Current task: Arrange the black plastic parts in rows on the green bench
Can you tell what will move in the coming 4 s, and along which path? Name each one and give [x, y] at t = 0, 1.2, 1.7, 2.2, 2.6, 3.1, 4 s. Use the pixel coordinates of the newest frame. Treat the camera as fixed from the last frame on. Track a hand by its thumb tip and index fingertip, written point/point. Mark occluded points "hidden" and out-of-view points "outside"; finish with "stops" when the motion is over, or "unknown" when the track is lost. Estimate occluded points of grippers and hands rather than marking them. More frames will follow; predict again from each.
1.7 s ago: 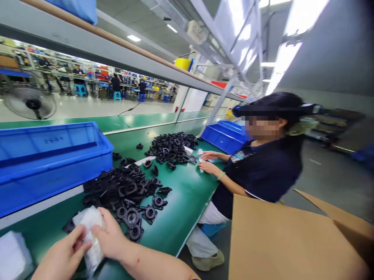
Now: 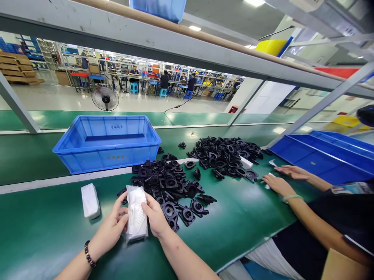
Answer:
clear plastic bag with white contents: [136, 213] [230, 177] [233, 184] [239, 203] stops
small white wrapped pack: [90, 200] hidden hidden [90, 200] [96, 222] [95, 227] [103, 217]
right hand: [141, 203]/[138, 192] [232, 172]/[237, 165] [233, 174]/[236, 171] [121, 206]/[122, 193] [109, 240]/[108, 218] [108, 244]/[110, 217] [121, 213]/[106, 229]

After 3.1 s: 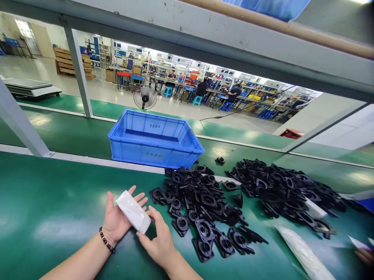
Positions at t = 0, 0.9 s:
small white wrapped pack: [133, 212] [142, 205]
left hand: [111, 193]/[135, 188] [140, 207]/[143, 201]
right hand: [142, 233]/[149, 207] [160, 208]/[143, 218]

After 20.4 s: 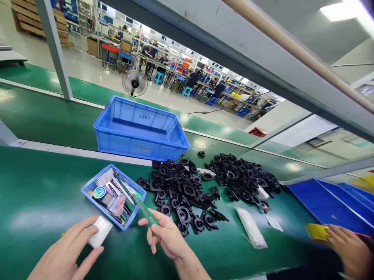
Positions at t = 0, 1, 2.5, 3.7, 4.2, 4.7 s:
green utility knife: [146, 212] [136, 223] [124, 245] [123, 251] [125, 254] [137, 246]
left hand: [96, 252]/[97, 231] [94, 250]/[93, 243] [95, 250]/[89, 249] [90, 245]/[91, 247] [89, 247]/[92, 245] [93, 241]/[94, 245]
right hand: [150, 227]/[144, 211] [144, 228]/[138, 223] [136, 254]/[119, 239] [137, 259]/[118, 257] [140, 264]/[121, 250] [144, 254]/[131, 236]

